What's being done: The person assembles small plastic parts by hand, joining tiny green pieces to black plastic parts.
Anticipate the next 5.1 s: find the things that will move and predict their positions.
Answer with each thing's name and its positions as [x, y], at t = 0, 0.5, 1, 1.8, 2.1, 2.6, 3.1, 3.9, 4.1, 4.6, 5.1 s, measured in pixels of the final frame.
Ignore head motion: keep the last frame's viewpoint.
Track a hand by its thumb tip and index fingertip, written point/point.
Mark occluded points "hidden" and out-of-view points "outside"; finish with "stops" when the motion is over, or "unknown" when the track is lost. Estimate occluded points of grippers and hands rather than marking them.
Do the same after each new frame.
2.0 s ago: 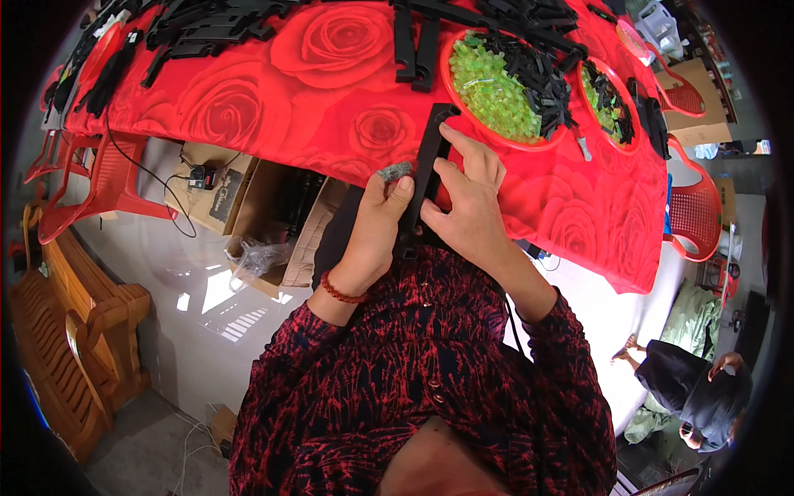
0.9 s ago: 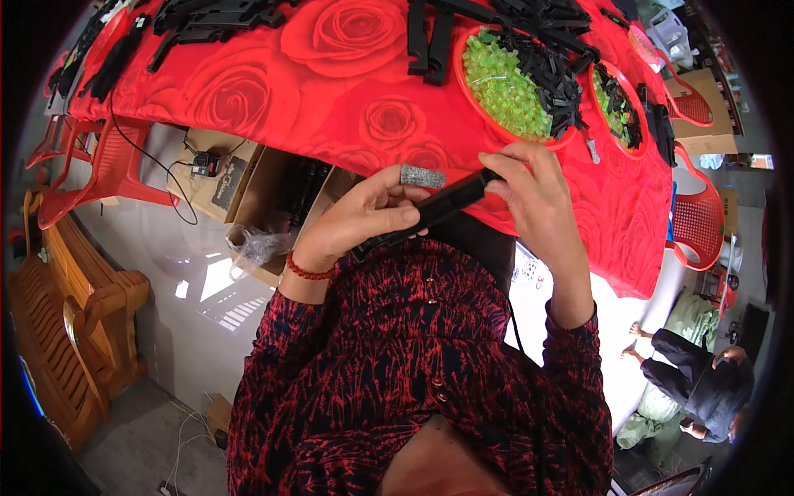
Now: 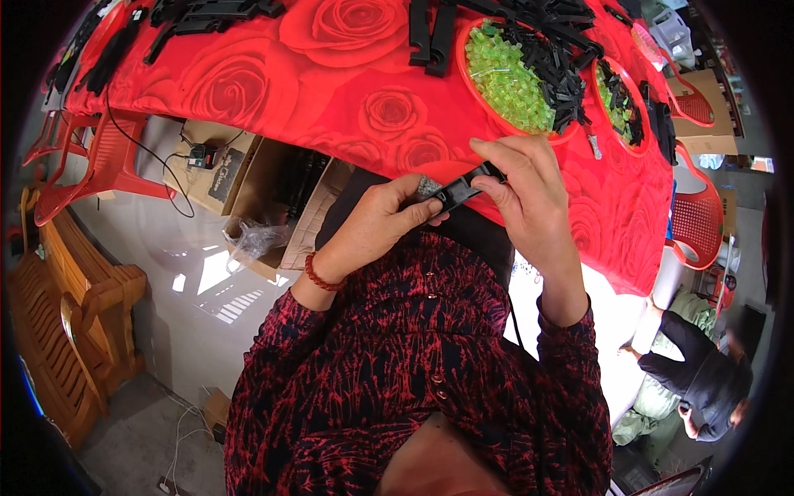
long black plastic housing: [439, 202] [442, 201] [455, 141] [385, 176] [382, 186] [401, 198] [405, 203] [427, 186] [438, 170] [433, 165] [415, 212]
left hand: [435, 207]/[439, 200] [439, 201]/[444, 198] [347, 124]/[355, 115] [311, 124]/[359, 120] [323, 125]/[372, 135] [382, 132]/[397, 142] [396, 135]/[407, 147] [404, 148]/[420, 146] [439, 171]/[437, 150] [435, 173]/[421, 137] [420, 180]/[428, 162]
right hand: [480, 185]/[479, 147] [484, 178]/[488, 147] [541, 137]/[549, 126] [421, 242]/[437, 197] [425, 253]/[425, 221] [420, 229]/[408, 180] [425, 214]/[419, 195] [435, 206]/[441, 178] [443, 189]/[452, 161] [446, 199]/[450, 158] [462, 185]/[449, 153]

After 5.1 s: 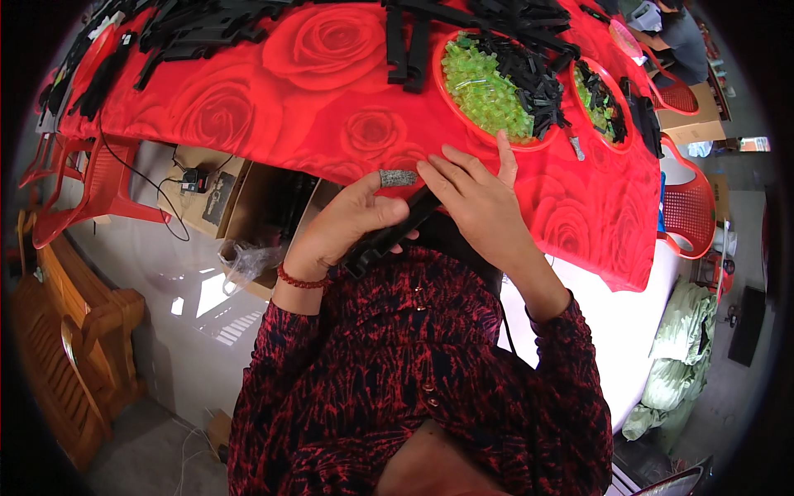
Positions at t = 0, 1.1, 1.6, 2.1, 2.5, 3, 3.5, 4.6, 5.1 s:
long black plastic housing: [399, 227] [393, 191] [404, 196] [405, 201] [403, 201] [403, 201] [437, 202] [398, 184] [406, 190]
left hand: [401, 196]/[410, 178] [361, 163]/[390, 155] [373, 167]/[400, 157] [384, 167]/[408, 159] [381, 170]/[404, 160] [382, 171]/[403, 160] [421, 213]/[404, 152] [363, 159]/[408, 169] [378, 166]/[413, 163]
right hand: [444, 198]/[428, 168] [425, 221]/[431, 188] [417, 223]/[409, 179] [419, 227]/[413, 187] [417, 228]/[415, 191] [415, 230]/[417, 195] [442, 205]/[442, 174] [458, 197]/[452, 179] [431, 228]/[427, 177]

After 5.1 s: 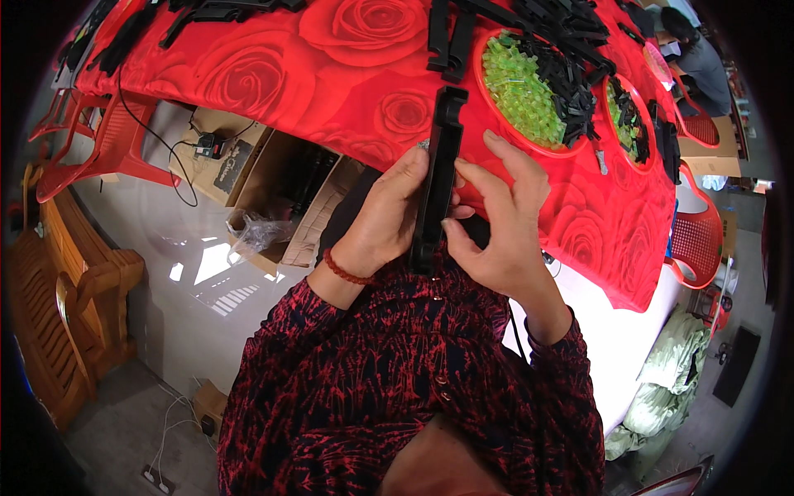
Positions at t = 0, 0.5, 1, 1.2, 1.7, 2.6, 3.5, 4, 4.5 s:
long black plastic housing: [438, 177] [444, 180] [447, 185] [448, 186] [465, 194] [433, 174] [443, 185] [447, 191] [465, 204]
left hand: [413, 149]/[449, 151] [430, 156]/[448, 150] [437, 157]/[450, 150] [439, 158]/[450, 150] [439, 170]/[433, 138] [407, 154]/[444, 142] [438, 170]/[450, 152] [444, 175]/[446, 153] [448, 210]/[460, 154]
right hand: [459, 220]/[465, 167] [453, 213]/[458, 166] [457, 211]/[465, 173] [457, 213]/[466, 174] [467, 206]/[481, 172] [484, 197]/[489, 163] [451, 215]/[460, 180] [450, 214]/[460, 181] [465, 208]/[465, 178]

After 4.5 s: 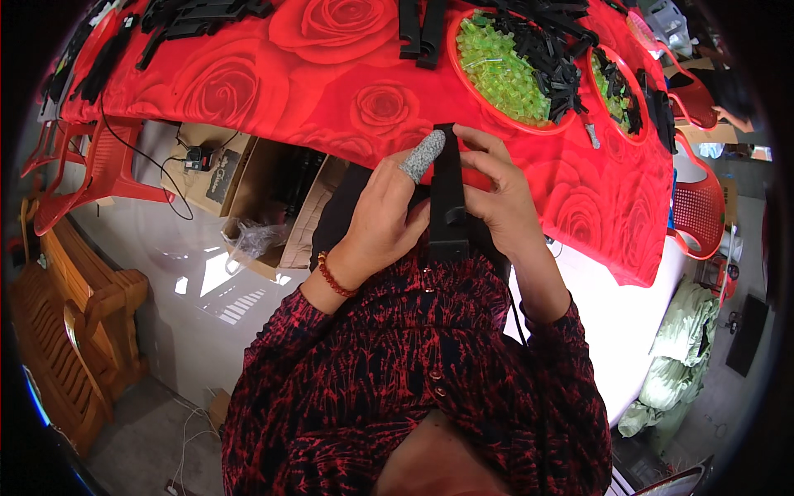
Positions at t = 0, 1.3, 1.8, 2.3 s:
long black plastic housing: [448, 192] [414, 169] [428, 180] [428, 171]
left hand: [432, 200]/[435, 141] [383, 149]/[417, 135] [414, 160]/[427, 145] [437, 196]/[414, 139]
right hand: [449, 196]/[446, 165] [448, 198]/[446, 153] [435, 205]/[442, 170] [436, 198]/[433, 154]

